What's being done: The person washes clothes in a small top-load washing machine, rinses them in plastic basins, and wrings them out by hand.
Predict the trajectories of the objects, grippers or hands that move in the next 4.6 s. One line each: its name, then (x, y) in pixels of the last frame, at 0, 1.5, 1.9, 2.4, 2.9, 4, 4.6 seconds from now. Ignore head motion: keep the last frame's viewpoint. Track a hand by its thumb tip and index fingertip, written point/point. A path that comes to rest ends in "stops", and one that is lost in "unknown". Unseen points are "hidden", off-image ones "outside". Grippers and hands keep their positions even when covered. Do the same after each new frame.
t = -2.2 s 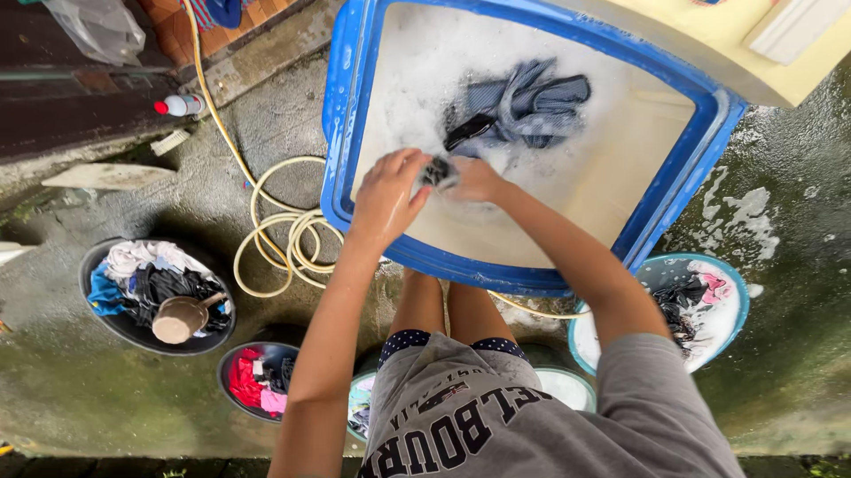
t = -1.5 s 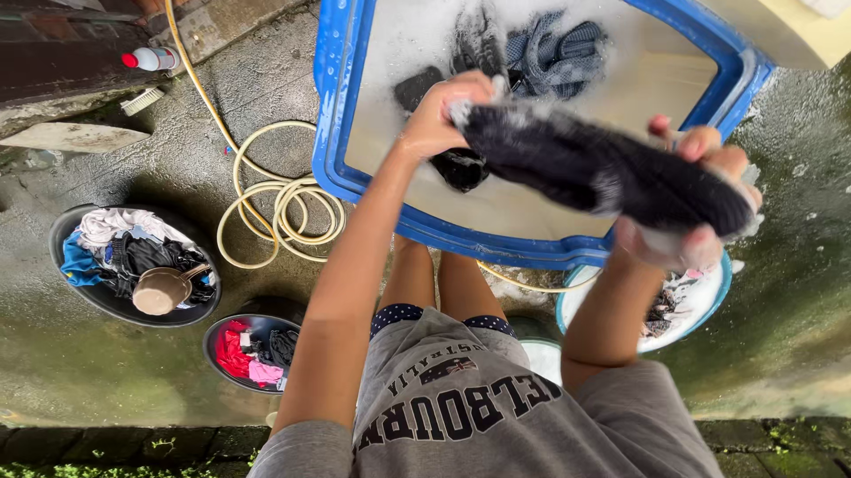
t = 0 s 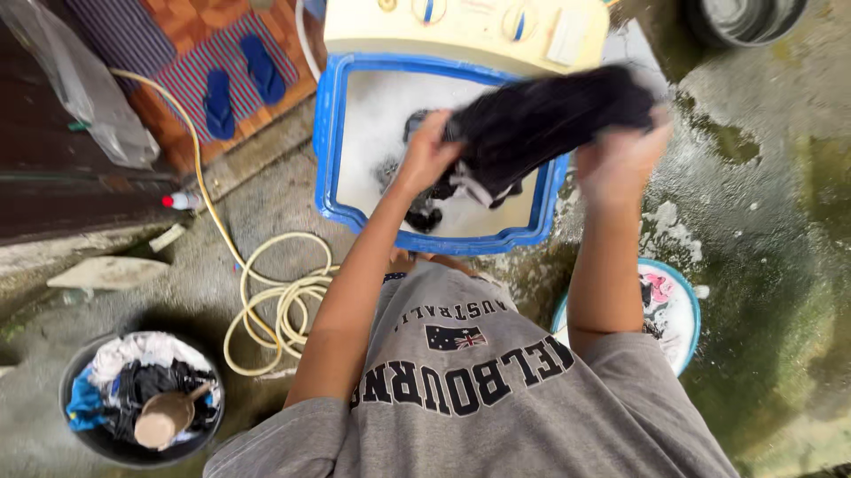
black shorts with white drawstring: (545, 122) (460, 134) (469, 122) (466, 125) (658, 51) (471, 103) (495, 126)
left hand: (462, 140)/(460, 115) (412, 129)/(406, 95) (387, 60)/(386, 50) (465, 153)/(450, 62) (465, 90)/(457, 65) (452, 136)/(431, 85) (514, 122)/(500, 72)
right hand: (614, 105)/(644, 78) (492, 142)/(515, 126) (548, 105)/(541, 80) (460, 101)/(477, 71) unknown

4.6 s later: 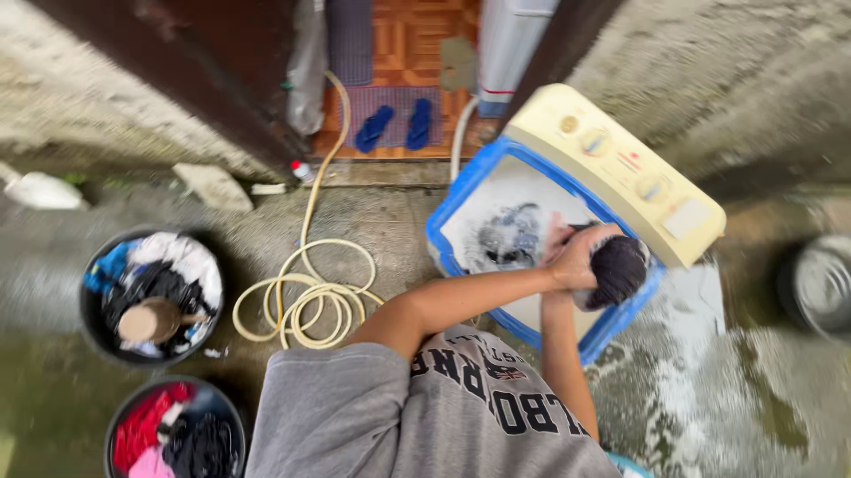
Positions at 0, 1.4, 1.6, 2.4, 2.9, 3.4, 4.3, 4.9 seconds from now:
black shorts with white drawstring: (612, 266) (576, 296) (540, 293) (627, 432) outside stops
black garment: hidden hidden hidden hidden hidden hidden (523, 270) (543, 320)
left hand: (613, 278)/(622, 238) (576, 307)/(609, 288) (542, 306)/(560, 308) (668, 422)/(681, 386) (640, 470)/(657, 450) (621, 347)/(635, 343) (494, 280)/(508, 271) (504, 338)/(525, 319)
right hand: (633, 243)/(604, 225) (566, 242)/(565, 235) (532, 244)/(533, 241) outside outside (676, 472)/(688, 466) (440, 300)/(438, 288) (566, 343)/(579, 354)

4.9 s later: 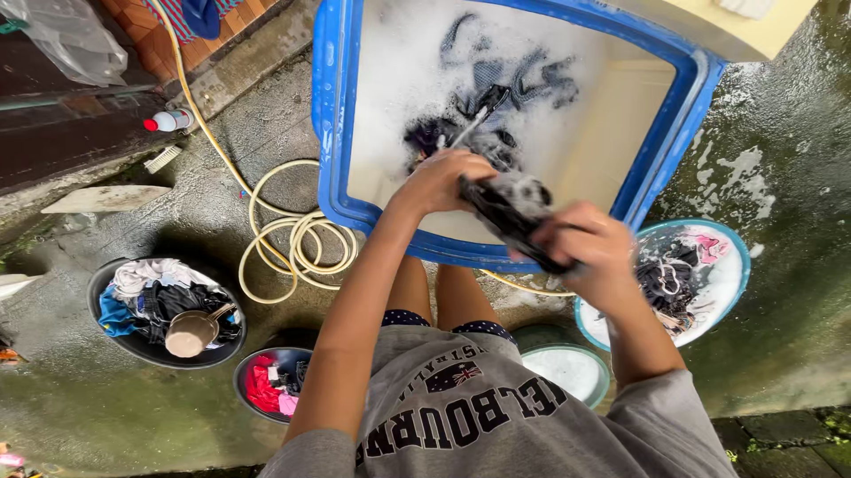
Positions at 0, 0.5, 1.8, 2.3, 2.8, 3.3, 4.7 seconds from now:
black garment: (508, 212) (467, 153) (447, 154) (439, 130) (441, 127) (511, 173) (423, 47)
left hand: (482, 213)/(496, 174) (503, 148)/(496, 146) (410, 161)/(406, 131) (403, 156)/(398, 127) (412, 160)/(410, 135) (486, 200)/(486, 137) (438, 129)/(426, 91)
right hand: (545, 246)/(567, 256) (510, 140)/(523, 171) (444, 177)/(452, 167) (420, 159)/(425, 156) (423, 149)/(427, 140) (530, 233)/(524, 194) (439, 97)/(448, 91)

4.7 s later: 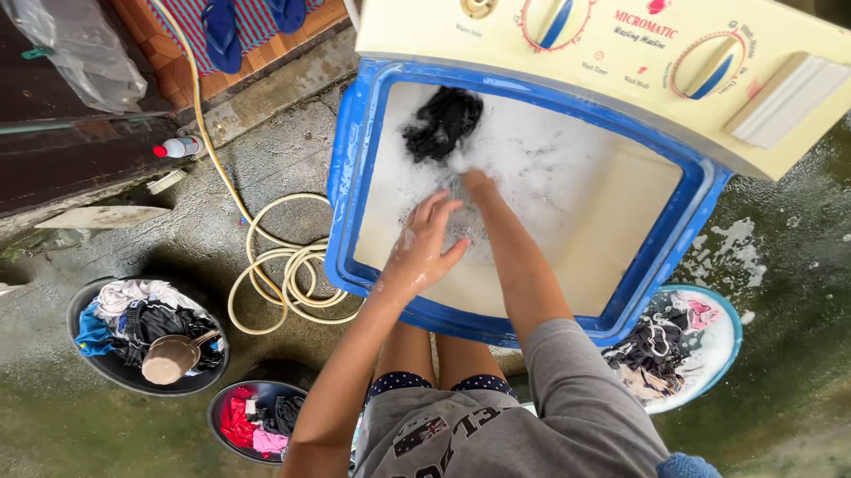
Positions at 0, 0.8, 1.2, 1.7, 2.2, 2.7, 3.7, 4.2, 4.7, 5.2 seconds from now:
black garment: (443, 123) (570, 214) outside (523, 155) (441, 187) (472, 160) (651, 127) (592, 137) (620, 118) (558, 102)
left hand: (464, 242)/(455, 203) (516, 278)/(511, 238) (677, 471)/outside (446, 201)/(479, 169) (428, 182)/(459, 152) (490, 233)/(505, 216) (614, 239)/(606, 173) (573, 307)/(636, 263) (533, 151)/(497, 113) (536, 248)/(494, 159)
right hand: (455, 172)/(464, 166) (624, 384)/(650, 330) unknown

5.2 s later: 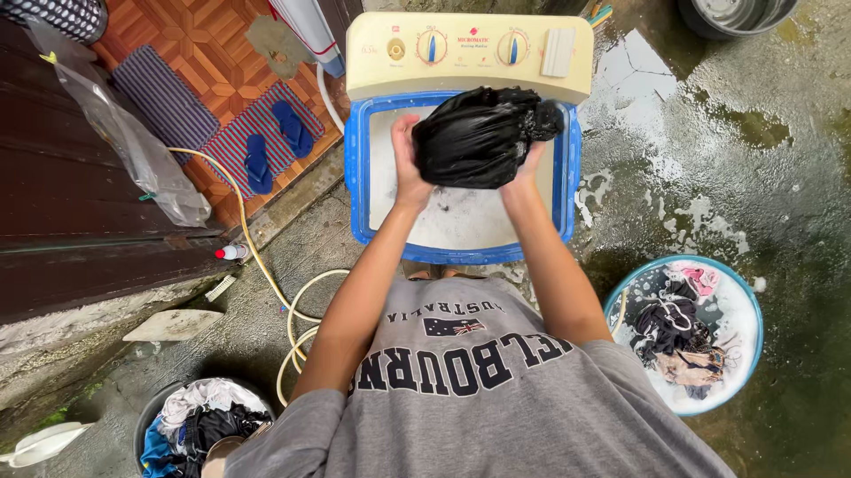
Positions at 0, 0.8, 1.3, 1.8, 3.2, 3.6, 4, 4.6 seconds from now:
black garment: (479, 137) (482, 136) (480, 186) (501, 186) (682, 362) stops
left hand: (459, 162)/(419, 117) (474, 162)/(472, 98) (489, 232)/(505, 206) (487, 208)/(491, 185) (522, 222)/(536, 213) (390, 226)/(403, 211) (387, 227)/(397, 214) (453, 284)/(460, 256)
right hand: (541, 126)/(507, 108) (510, 97)/(473, 103) (456, 148)/(447, 163) (528, 168)/(516, 163) (618, 221)/(616, 208) (414, 270)/(406, 255) (403, 304)/(400, 296) (489, 285)/(505, 258)

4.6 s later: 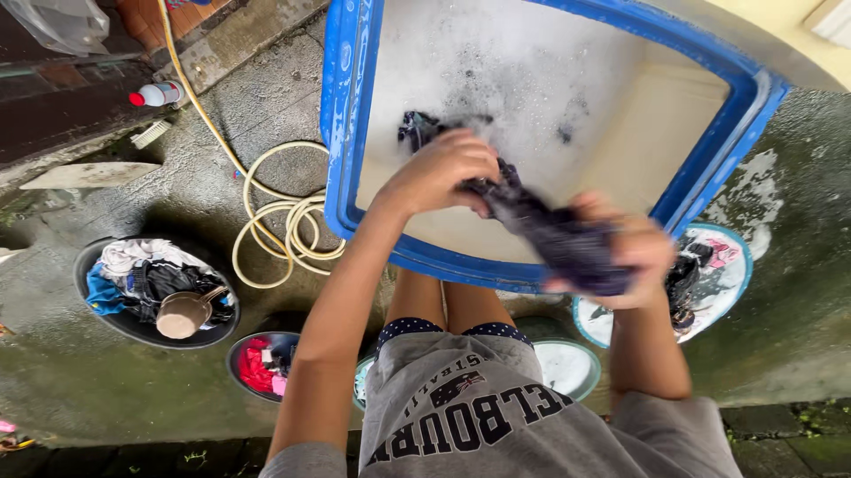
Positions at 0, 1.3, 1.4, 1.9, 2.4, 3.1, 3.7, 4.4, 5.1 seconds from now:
purple and black bra: (539, 223) (456, 145) (478, 171) (469, 124) (455, 184) (473, 218) (645, 160) (683, 248) (683, 248)
left hand: (476, 212)/(497, 176) (443, 186)/(438, 96) (471, 189)/(471, 102) (444, 104)/(444, 71) (400, 139)/(461, 120) (506, 220)/(533, 207) (775, 228)/outside (713, 180)/(762, 177) (367, 84)/(393, 64)
right hand: (542, 270)/(579, 238) (457, 182)/(471, 148) (470, 224)/(481, 172) (578, 97)/(561, 92) (556, 114)/(538, 94) (451, 123)/(459, 130) (776, 240)/(781, 204) (684, 183)/(686, 170) (413, 146)/(413, 118)

